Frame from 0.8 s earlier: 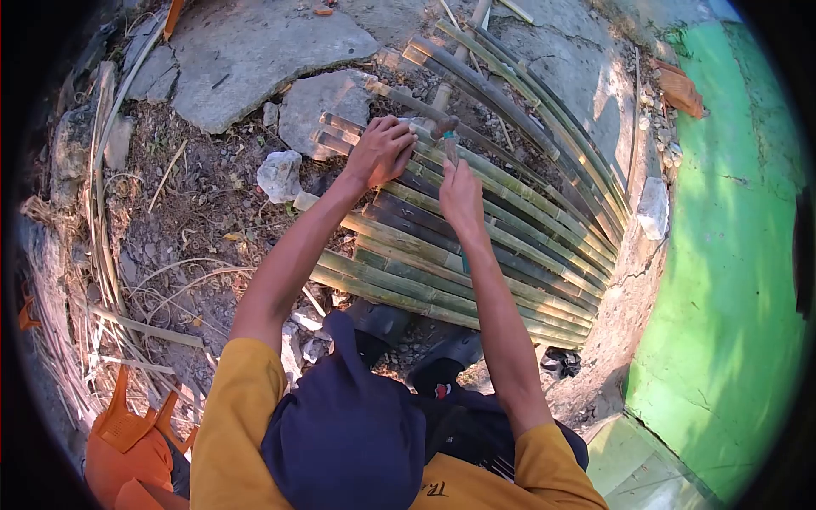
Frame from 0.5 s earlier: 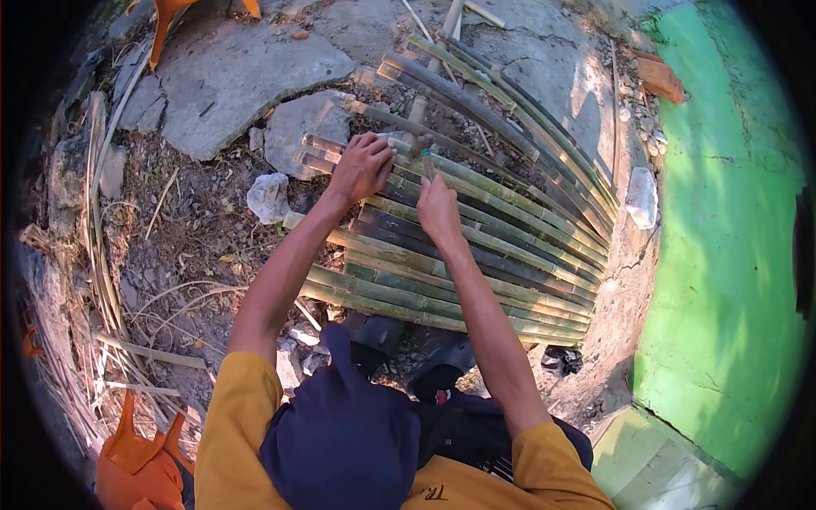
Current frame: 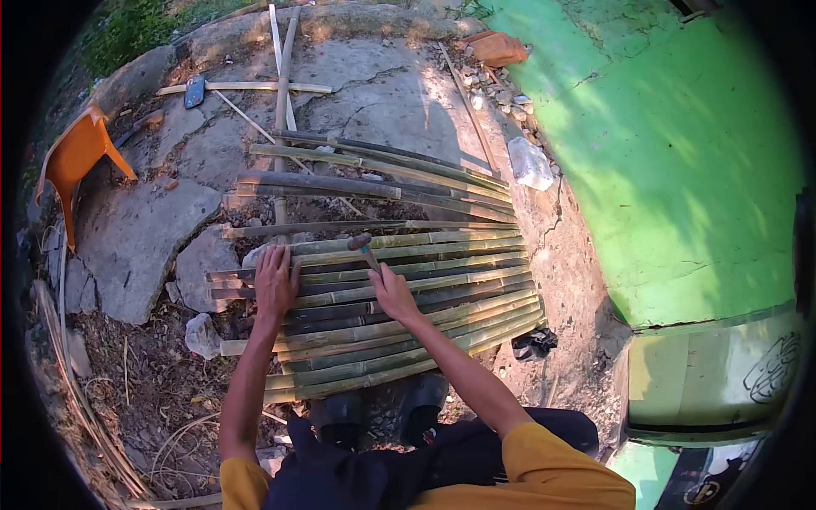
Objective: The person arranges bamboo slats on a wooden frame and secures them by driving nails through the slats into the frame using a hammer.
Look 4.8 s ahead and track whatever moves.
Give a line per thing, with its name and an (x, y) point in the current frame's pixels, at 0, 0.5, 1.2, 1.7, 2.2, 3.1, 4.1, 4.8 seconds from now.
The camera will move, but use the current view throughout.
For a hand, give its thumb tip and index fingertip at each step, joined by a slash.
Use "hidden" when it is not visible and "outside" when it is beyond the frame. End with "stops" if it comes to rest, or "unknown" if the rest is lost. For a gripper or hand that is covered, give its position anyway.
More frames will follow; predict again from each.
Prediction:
hammer with teal handle: (374, 264) (357, 267) (304, 264) (313, 260) (316, 265) (311, 261) (504, 360) hidden
left hand: (298, 262)/(289, 246) (300, 268)/(283, 244) (267, 235)/(262, 223) (261, 233)/(261, 226) (262, 242)/(263, 235) (274, 244)/(266, 236) (274, 238)/(266, 235) (262, 232)/(260, 227)
right hand: (370, 267)/(377, 273) (354, 273)/(360, 276) (304, 265)/(311, 262) (309, 264)/(318, 268) (314, 268)/(319, 269) (311, 266)/(318, 265) (505, 364)/(510, 362) (413, 377)/(409, 381)

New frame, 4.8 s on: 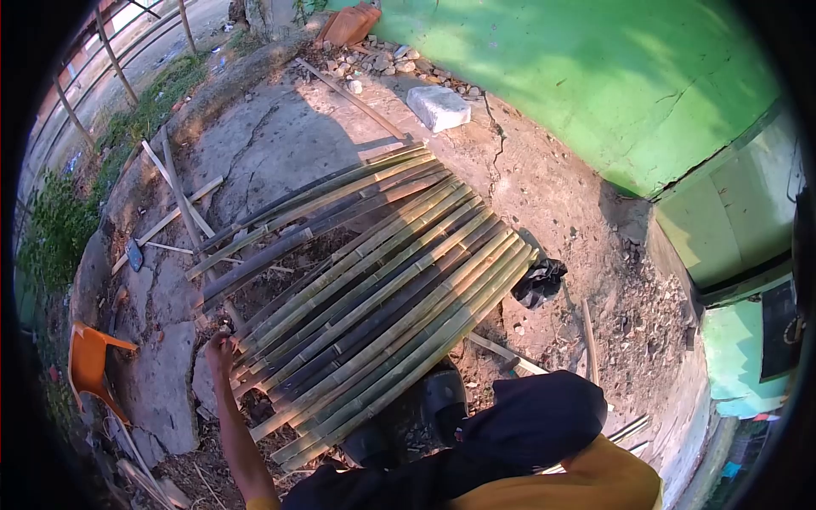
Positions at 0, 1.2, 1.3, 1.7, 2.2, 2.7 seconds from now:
hammer with teal handle: hidden (497, 236) (485, 203) (468, 192) (470, 186) (471, 171)
right hand: (431, 378)/(431, 382) (494, 225)/(493, 219) (483, 194)/(483, 187) (466, 184)/(466, 178) (465, 180)/(466, 176) (464, 174)/(467, 170)

